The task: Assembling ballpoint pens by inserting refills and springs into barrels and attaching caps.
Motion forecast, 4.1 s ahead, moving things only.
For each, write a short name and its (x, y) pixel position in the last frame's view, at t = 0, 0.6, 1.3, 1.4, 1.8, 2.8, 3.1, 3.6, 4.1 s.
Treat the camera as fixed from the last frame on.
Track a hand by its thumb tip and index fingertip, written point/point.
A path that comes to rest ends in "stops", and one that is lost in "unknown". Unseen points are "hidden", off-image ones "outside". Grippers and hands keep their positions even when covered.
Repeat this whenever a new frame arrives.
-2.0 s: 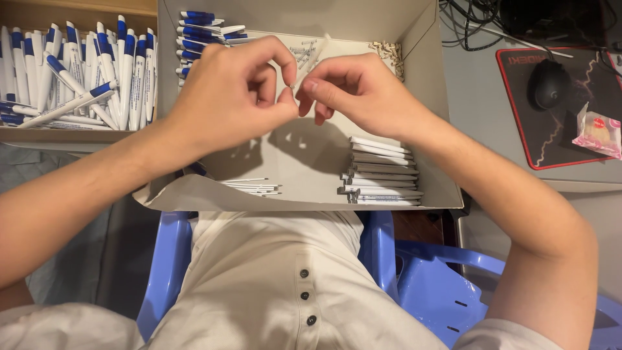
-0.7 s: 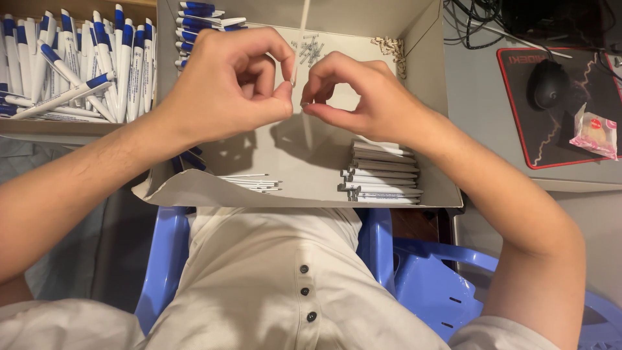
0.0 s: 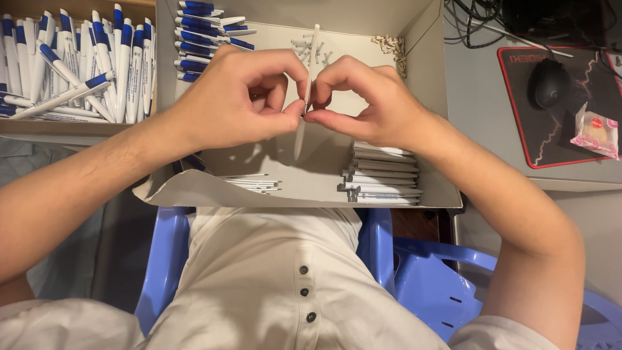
white pen barrel: (300, 136) (303, 126) (303, 126) (301, 125) (302, 122) (306, 114) (297, 104) (294, 101) (302, 109)
blue and white pen cap: hidden hidden hidden hidden (226, 135) (295, 140) (289, 122) (289, 123) (293, 130)
left hand: (299, 110)/(301, 104) (258, 99)/(261, 97) (177, 120)/(182, 137) (179, 126)/(183, 138) (211, 130)/(211, 132) (288, 146)/(299, 144) (285, 127)/(292, 129) (283, 126)/(295, 127) (284, 130)/(298, 130)
right hand: (310, 117)/(324, 96) (311, 111)/(312, 86) (310, 117)/(307, 116) (310, 119)/(307, 116) (310, 120)/(310, 114) (309, 115)/(300, 104) (391, 51)/(392, 55) (415, 70)/(401, 78) (413, 71)/(398, 70)

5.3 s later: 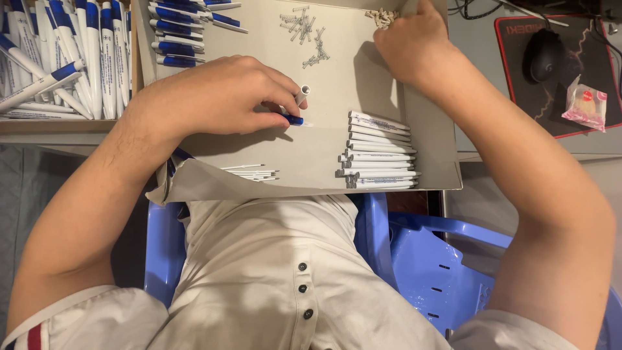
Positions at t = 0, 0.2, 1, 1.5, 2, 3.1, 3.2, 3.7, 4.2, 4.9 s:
small cream plastic clicker piece: hidden hidden hidden (324, 59) (317, 79) hidden hidden hidden hidden hidden
right hand: (407, 50)/(397, 51) (406, 53)/(393, 52) (393, 55)/(388, 53) (336, 73)/(334, 59) (322, 82)/(319, 82) (310, 95)/(304, 95) (312, 93)/(303, 92) (315, 91)/(307, 92) (308, 100)/(304, 99) (302, 101)/(295, 95)

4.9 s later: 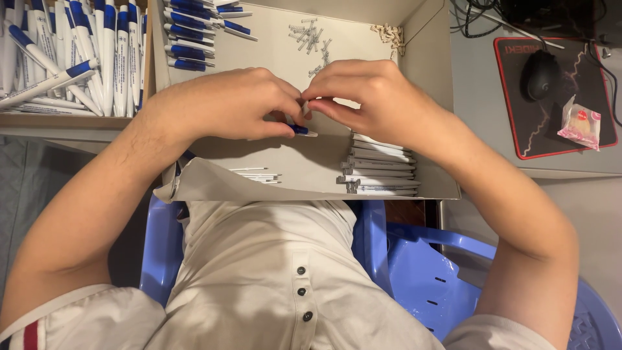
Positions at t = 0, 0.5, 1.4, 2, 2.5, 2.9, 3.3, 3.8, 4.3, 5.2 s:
white pen barrel: (306, 107) (303, 106) (297, 113) (293, 121) (298, 117) (308, 88) (318, 87) (325, 79) (325, 78) (329, 83)
blue and white pen cap: (300, 129) (282, 102) (301, 92) (294, 85) (288, 79) (283, 74) (288, 83) (266, 74) (274, 78) (276, 79)
left hand: (290, 133)/(306, 134) (266, 107)/(279, 103) (257, 89)/(270, 101) (255, 95)/(284, 106) (275, 99)/(298, 98) (288, 88)/(288, 75) (305, 92)/(302, 86) (273, 80)/(283, 78) (269, 82)/(277, 87) (273, 89)/(285, 87)
right hand: (310, 105)/(304, 99) (310, 108)/(304, 98) (302, 116)/(307, 114) (302, 115)/(298, 114) (304, 112)/(303, 109) (311, 92)/(308, 89) (317, 69)/(334, 89) (353, 86)/(345, 78) (351, 82)/(344, 76) (353, 86)/(346, 87)

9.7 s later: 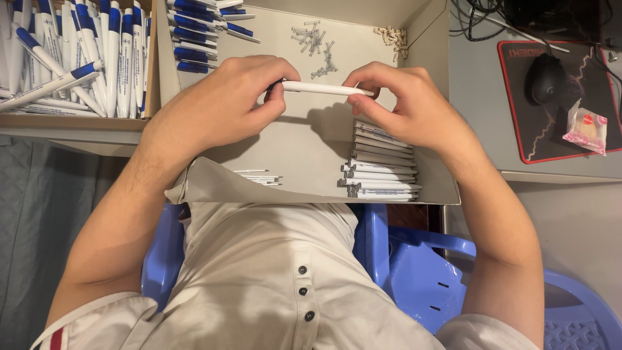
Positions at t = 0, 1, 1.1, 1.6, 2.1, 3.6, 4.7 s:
right hand: (352, 98)/(347, 96) (354, 96)/(348, 97) (354, 98)/(347, 97) (349, 100)/(347, 99) (348, 104)/(346, 97) (348, 113)/(342, 108) (352, 104)/(348, 116)

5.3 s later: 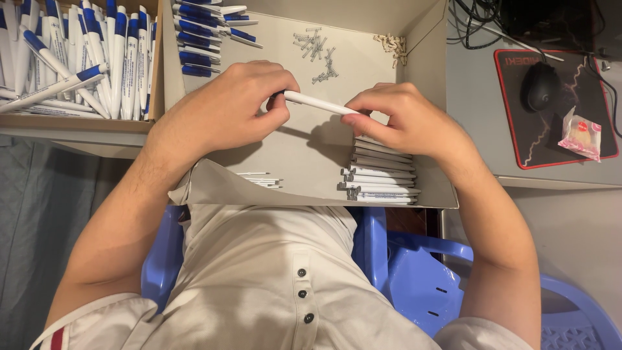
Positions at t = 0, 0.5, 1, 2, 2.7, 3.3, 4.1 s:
white pen barrel: (328, 106) (328, 107) (328, 106) (328, 105) (329, 104) (335, 102) (339, 100)
left hand: (278, 101)/(285, 108) (278, 102)/(285, 108) (279, 101)/(286, 107) (280, 101)/(285, 108) (279, 103)/(286, 109) (282, 103)/(293, 107) (292, 104)/(304, 103)

